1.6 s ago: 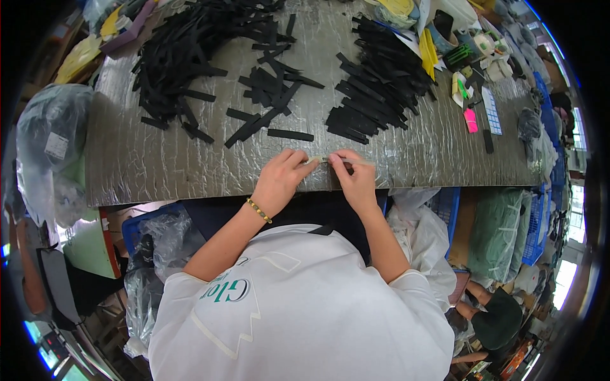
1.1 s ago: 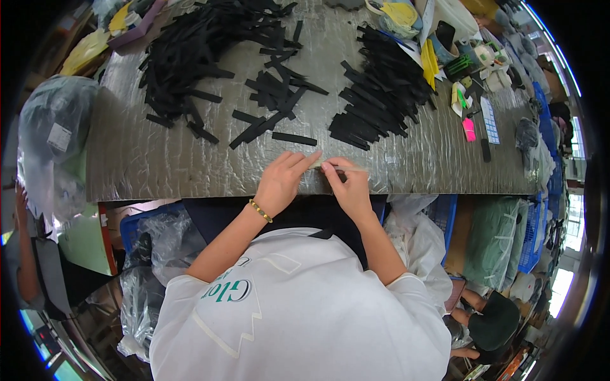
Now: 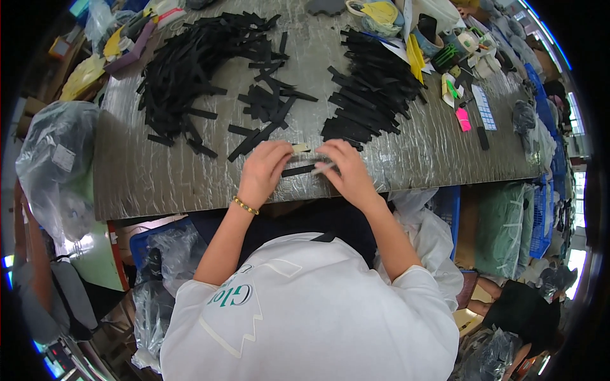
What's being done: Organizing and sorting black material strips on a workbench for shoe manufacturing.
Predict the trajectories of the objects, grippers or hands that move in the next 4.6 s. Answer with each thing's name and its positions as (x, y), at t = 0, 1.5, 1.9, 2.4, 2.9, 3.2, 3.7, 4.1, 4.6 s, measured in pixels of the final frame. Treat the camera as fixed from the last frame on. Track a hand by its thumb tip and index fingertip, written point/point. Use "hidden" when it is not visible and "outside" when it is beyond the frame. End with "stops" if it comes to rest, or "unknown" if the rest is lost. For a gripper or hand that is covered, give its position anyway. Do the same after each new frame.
pale yellow template strip: (296, 149) (312, 168) (311, 167) (312, 166) (304, 169) (302, 169) (304, 166) (248, 152) (224, 150)
thin silver marking pen: (323, 168) (338, 166) (343, 162) (343, 162) (332, 164) (329, 165) (319, 164) (325, 182) (257, 138)
black material strip: (299, 170) (349, 143) stops
black material strip: (295, 150) (323, 167) (322, 167) (320, 166) (325, 171) (320, 172) (300, 170) (307, 161) (331, 144)
left hand: (289, 158)/(291, 151) (298, 181)/(308, 170) (300, 182)/(311, 170) (301, 180)/(313, 170) (299, 174)/(304, 153) (300, 174)/(304, 153) (297, 173)/(300, 159) (248, 162)/(245, 155) (224, 159)/(218, 153)
right hand: (321, 170)/(319, 157) (349, 147)/(333, 158) (325, 162)/(323, 164) (324, 163)/(324, 163) (312, 168)/(311, 169) (307, 168)/(307, 168) (318, 168)/(315, 158) (324, 175)/(321, 162) (265, 137)/(259, 126)

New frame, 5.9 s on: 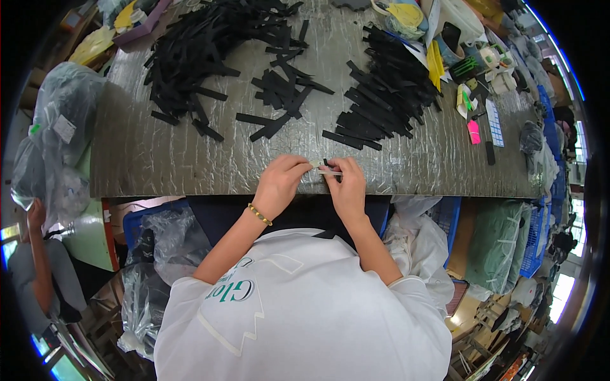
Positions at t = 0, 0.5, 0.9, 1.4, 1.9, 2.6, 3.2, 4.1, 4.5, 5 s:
pale yellow template strip: (314, 164) (316, 163) (317, 164) (318, 165) (309, 163) (305, 154) (282, 144) (312, 159) (318, 164) (324, 164)
thin silver marking pen: (331, 172) (344, 162) (352, 163) (350, 166) (337, 164) (323, 159) (369, 112) (322, 187) (336, 173) (343, 170)
black material strip: (363, 142) (363, 142) (363, 142) (363, 142) (363, 142) (363, 142) (381, 112) hidden hidden hidden
black material strip: (342, 140) (342, 140) (342, 140) (342, 140) (342, 140) (342, 140) (362, 111) stops
black material strip: (326, 164) (330, 163) (327, 165) (326, 167) (326, 170) (305, 165) (375, 117) hidden hidden hidden
black material strip: (316, 86) (316, 86) (316, 86) (316, 86) (316, 86) (316, 86) (316, 86) (315, 165) (332, 163) (336, 165)
left hand: (301, 175)/(309, 167) (302, 176)/(315, 167) (302, 177)/(316, 168) (302, 175)/(317, 166) (302, 171)/(314, 146) (290, 166)/(290, 157) (276, 154)/(274, 148) (300, 169)/(303, 163) (303, 174)/(311, 168) (306, 175)/(320, 167)
right hand: (321, 171)/(330, 166) (352, 152)/(347, 158) (330, 162)/(331, 162) (331, 165)/(331, 164) (315, 164)/(314, 162) (318, 165)/(317, 151) (364, 121)/(369, 115) (325, 173)/(326, 163) (328, 170)/(338, 163) (339, 163)/(343, 162)

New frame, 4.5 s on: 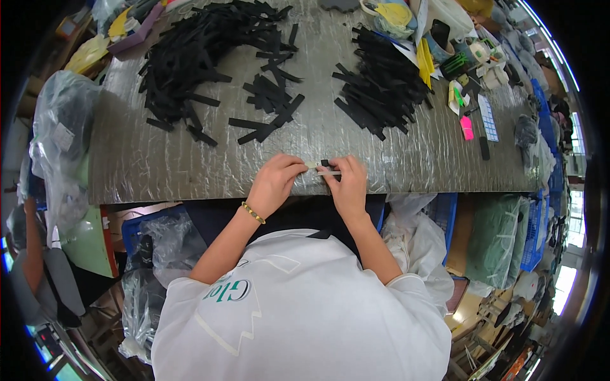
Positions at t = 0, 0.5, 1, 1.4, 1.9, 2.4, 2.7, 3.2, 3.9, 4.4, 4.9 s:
pale yellow template strip: (311, 165) (317, 165) (314, 165) (315, 166) (312, 165) (312, 164) (310, 161) (270, 140) (275, 138) (316, 165) (322, 164)
thin silver marking pen: (329, 173) (336, 170) (352, 163) (351, 164) (342, 165) (324, 165) (325, 160) (348, 149) (317, 162) (333, 172) (336, 177)
black material strip: (324, 164) (327, 165) (325, 164) (325, 165) (332, 171) (318, 163) (307, 166) (348, 128) (355, 125) stops
black material strip: hidden hidden hidden hidden hidden hidden hidden hidden (299, 150) (327, 163) (329, 166)
left hand: (297, 176)/(304, 170) (300, 177)/(313, 168) (302, 179)/(317, 169) (303, 179)/(317, 169) (302, 170)/(317, 153) (302, 169)/(314, 150) (302, 169)/(307, 157) (265, 150)/(263, 145) (269, 153)/(267, 146) (303, 175)/(309, 169) (309, 176)/(318, 168)
right hand: (321, 171)/(331, 164) (331, 164)/(335, 162) (334, 160)/(332, 163) (331, 162)/(332, 162) (320, 166)/(319, 166) (323, 163)/(321, 160) (324, 165)/(322, 154) (348, 147)/(351, 137) (318, 153)/(316, 142) (326, 171)/(332, 161) (330, 171)/(334, 167)

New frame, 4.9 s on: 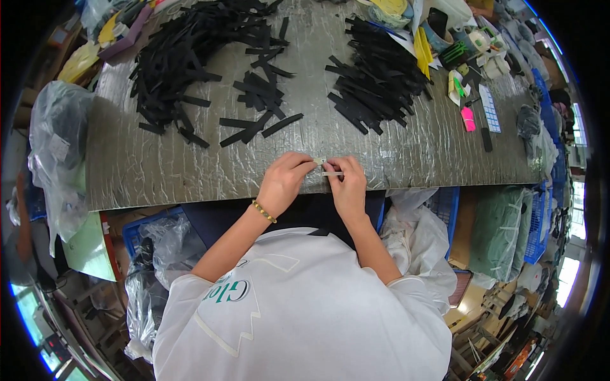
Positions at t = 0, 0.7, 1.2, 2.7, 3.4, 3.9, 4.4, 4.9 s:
pale yellow template strip: (317, 161) (318, 161) (317, 162) (312, 162) (300, 161) (308, 167) (306, 172) (304, 167)
thin silver marking pen: (333, 173) (345, 159) (352, 163) (324, 162) (332, 156) (330, 153) (308, 129) (318, 166)
black material strip: (325, 163) (328, 160) (326, 163) (321, 161) (304, 157) (314, 161) hidden hidden
black material strip: (283, 125) (283, 125) (283, 125) (283, 125) (283, 125) (283, 125) (286, 125) (305, 158)
left hand: (304, 173)/(313, 165) (304, 174)/(318, 166) (305, 174)/(318, 166) (302, 168)/(314, 145) (294, 168)/(294, 160) (293, 174)/(296, 167) (292, 175)/(291, 168) (289, 175)/(286, 168)
right hand: (326, 167)/(330, 163) (363, 143)/(339, 151) (333, 159)/(331, 161) (328, 167)/(327, 157) (328, 158)/(327, 143) (330, 155)/(331, 153) (308, 128)/(304, 118) (324, 160)/(324, 152)

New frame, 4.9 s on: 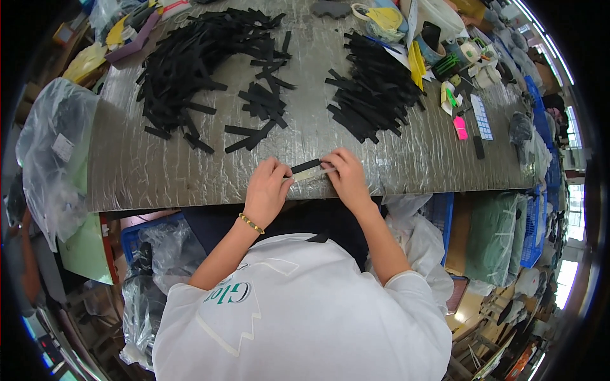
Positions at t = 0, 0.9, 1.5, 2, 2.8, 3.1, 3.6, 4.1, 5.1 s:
pale yellow template strip: (304, 175) (309, 181) (308, 165) (315, 167) (315, 167) (316, 167) (316, 166) (318, 167) (310, 161)
thin silver marking pen: (317, 174) (320, 181) (316, 179) (329, 178) (349, 158) (350, 158) (352, 166) (347, 168) (325, 161)
black material strip: (306, 166) (304, 164) (311, 166) (325, 169) (326, 167) (327, 166) (326, 166) (327, 169) (309, 167)
left hand: (290, 182)/(287, 176) (297, 181)/(294, 174) (299, 175)/(302, 170) (301, 178)/(308, 171) (302, 180)/(317, 172) (303, 180)/(319, 171) (303, 179)/(319, 170) (302, 177)/(318, 164) (299, 172)/(302, 161)
right hand: (323, 169)/(323, 162) (319, 172)/(317, 164) (313, 175)/(315, 163) (321, 175)/(328, 172) (359, 148)/(339, 157) (349, 152)/(336, 158) (331, 165)/(332, 166) (327, 168)/(328, 168) (322, 167)/(323, 156)

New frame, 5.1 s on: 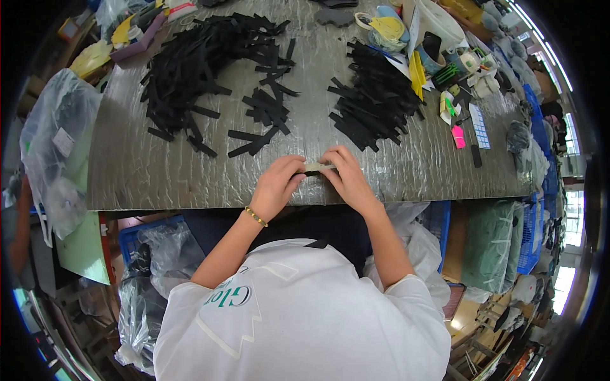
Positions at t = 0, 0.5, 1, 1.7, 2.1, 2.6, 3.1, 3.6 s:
pale yellow template strip: (311, 167) (295, 170) (294, 180) (302, 176) (306, 176) (311, 176) stops
thin silver marking pen: (326, 167) (347, 163) (275, 139) (317, 193) (326, 183) (327, 185) (347, 175) (345, 175)
black material strip: (311, 172) (342, 145) (345, 141) stops
black material strip: hidden hidden (280, 129) (304, 180) (318, 174) stops
left hand: (300, 177)/(304, 167) (276, 176)/(275, 169) (287, 186)/(284, 180) (289, 186)/(292, 181) (296, 188)/(299, 182) (298, 187)/(307, 180) (297, 188)/(311, 180) (297, 187)/(312, 179)
right hand: (323, 173)/(324, 162) (344, 160)/(346, 149) (281, 140)/(279, 135) (316, 183)/(316, 175) (317, 181)/(326, 172) (321, 180)/(327, 177) (326, 174)/(325, 174) (326, 174)/(326, 173)

